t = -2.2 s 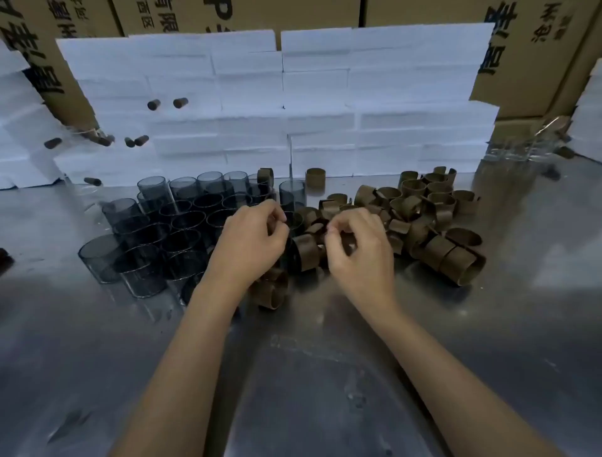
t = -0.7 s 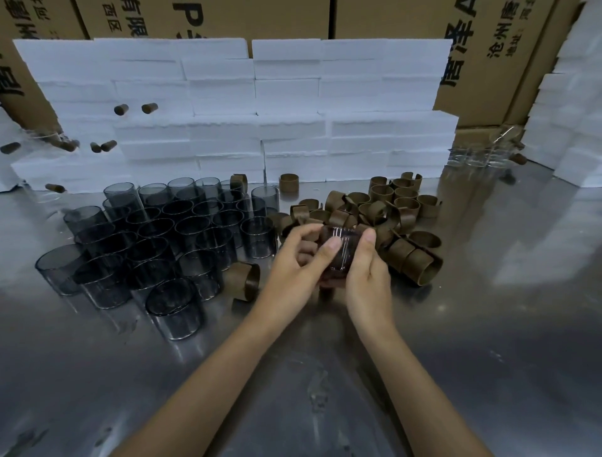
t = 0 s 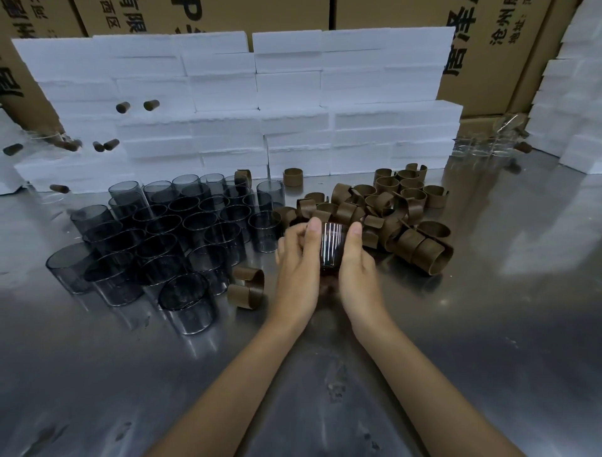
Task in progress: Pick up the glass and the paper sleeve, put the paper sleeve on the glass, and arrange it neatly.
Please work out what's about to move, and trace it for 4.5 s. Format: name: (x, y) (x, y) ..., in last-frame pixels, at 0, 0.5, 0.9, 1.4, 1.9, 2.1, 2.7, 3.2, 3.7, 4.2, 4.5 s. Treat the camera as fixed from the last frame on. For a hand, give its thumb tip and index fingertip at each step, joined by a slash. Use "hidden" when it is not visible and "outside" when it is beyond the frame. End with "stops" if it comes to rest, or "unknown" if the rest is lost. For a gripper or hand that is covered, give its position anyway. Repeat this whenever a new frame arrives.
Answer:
smoky gray glass: (328, 247) (297, 235) (310, 234) (300, 239) (301, 232) (301, 235) (306, 231) (315, 221) (301, 232) (306, 222) (301, 224)
left hand: (314, 221)/(326, 227) (283, 208)/(308, 211) (289, 216)/(295, 213) (294, 203)/(310, 207) (273, 213)/(278, 220) (281, 207)/(299, 222) (281, 207)/(298, 217) (300, 228)/(307, 206) (290, 210)/(292, 216) (311, 219)/(304, 191) (280, 204)/(299, 196)
right hand: (352, 225)/(314, 237) (282, 209)/(283, 219) (333, 209)/(303, 224) (296, 211)/(282, 218) (321, 207)/(307, 220) (297, 211)/(295, 220) (332, 209)/(306, 218) (335, 207)/(306, 211) (314, 213)/(292, 214) (322, 199)/(303, 205) (304, 207)/(306, 208)

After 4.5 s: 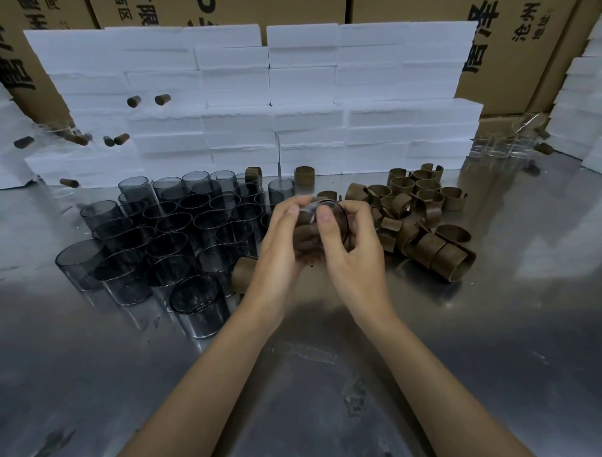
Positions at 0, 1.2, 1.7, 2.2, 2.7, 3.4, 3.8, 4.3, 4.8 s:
smoky gray glass: (318, 226) (289, 227) (297, 230) (313, 237) (307, 240) (326, 280) (332, 275) (320, 233) (311, 225)
brown paper sleeve: (244, 275) (305, 230) (316, 228) (321, 235) (311, 240) (326, 274) (334, 265) (321, 232) (312, 226)
left hand: (297, 206)/(316, 197) (298, 194)/(297, 194) (319, 223)/(308, 206) (325, 234)/(322, 212) (284, 215)/(316, 227) (312, 233)/(316, 242) (318, 222)/(331, 249) (305, 220)/(325, 224) (284, 209)/(317, 218)
right hand: (323, 209)/(324, 210) (323, 216)/(322, 221) (334, 215)/(325, 210) (335, 205)/(302, 215) (325, 214)/(307, 221) (319, 238)/(329, 254) (334, 219)/(341, 238) (366, 206)/(344, 194) (293, 234)/(315, 207)

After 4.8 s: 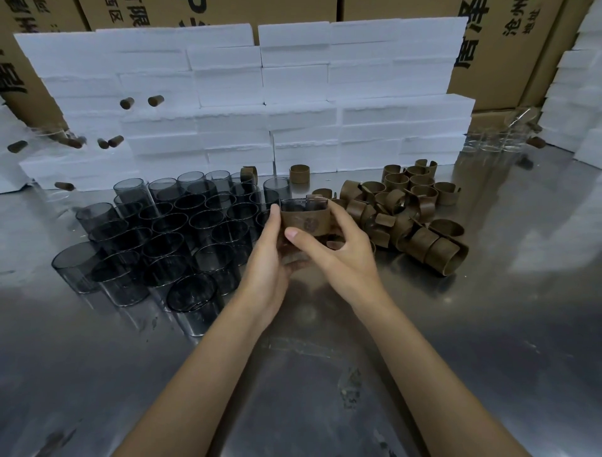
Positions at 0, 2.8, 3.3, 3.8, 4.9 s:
smoky gray glass: (306, 222) (78, 306) stops
smoky gray glass: (194, 304) (283, 216) (300, 234) (312, 238) (291, 237)
brown paper sleeve: (306, 223) (82, 314) stops
left hand: (278, 207)/(311, 215) (279, 238)/(297, 243) (280, 213)/(301, 216) (290, 216)/(307, 230) (269, 213)/(295, 228)
right hand: (287, 232)/(309, 204) (289, 203)/(292, 212) (283, 212)/(286, 218) (344, 213)/(316, 224) (305, 219)/(302, 233)

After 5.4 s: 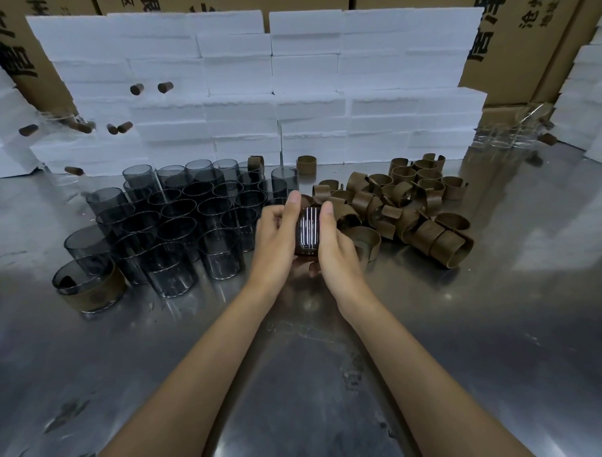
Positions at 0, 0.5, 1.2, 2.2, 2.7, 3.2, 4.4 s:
smoky gray glass: (309, 229) (298, 229) (307, 232) (312, 222) (314, 210) (310, 226) (308, 222)
left hand: (296, 193)/(302, 212) (290, 194)/(303, 209) (291, 197)/(297, 212) (287, 203)/(307, 204) (324, 228)/(310, 195) (284, 216)/(298, 212) (308, 207)/(308, 202)
right hand: (322, 201)/(292, 222) (301, 205)/(299, 222) (329, 209)/(299, 227) (338, 200)/(312, 207) (340, 202)/(308, 209) (323, 194)/(298, 208) (331, 203)/(329, 223)

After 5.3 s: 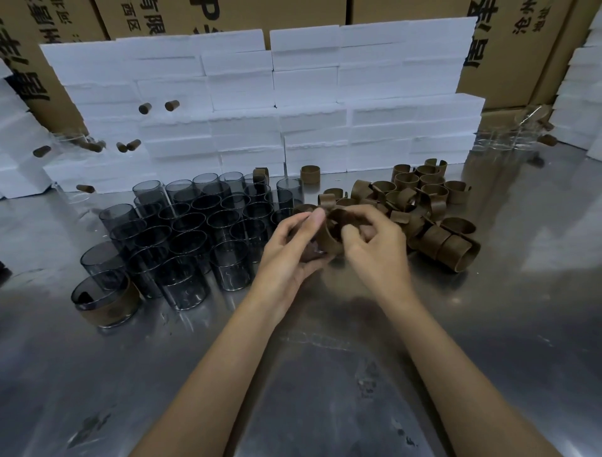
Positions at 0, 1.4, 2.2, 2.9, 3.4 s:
smoky gray glass: (310, 239) (305, 246) (335, 277) (364, 252) (350, 222)
brown paper sleeve: (337, 232) (309, 245) (334, 268) (365, 248) (351, 218)
left hand: (323, 218)/(321, 217) (283, 222)/(307, 228) (320, 222)/(336, 261) (388, 281)/(354, 226) (351, 238)/(332, 199)
right hand: (349, 229)/(336, 213) (315, 218)/(311, 224) (321, 233)/(316, 236) (382, 199)/(371, 231) (368, 210)/(330, 213)

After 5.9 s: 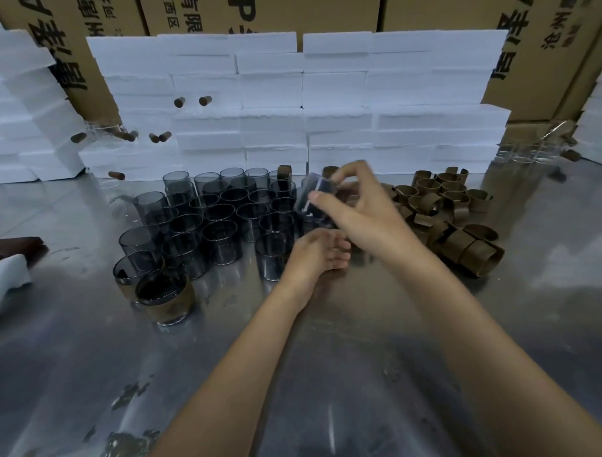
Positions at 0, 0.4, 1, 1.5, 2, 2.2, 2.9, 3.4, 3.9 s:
smoky gray glass: (316, 197) (356, 232) (367, 229) (370, 229) (372, 235) (373, 232) (363, 225) (371, 228) (365, 226)
right hand: (311, 192)/(329, 182) (336, 225)/(354, 217) (384, 198)/(358, 213) (394, 205)/(352, 224) (362, 208)/(354, 221) (389, 199)/(349, 218) (383, 210)/(372, 217) (393, 201)/(351, 215) (380, 209)/(365, 219)

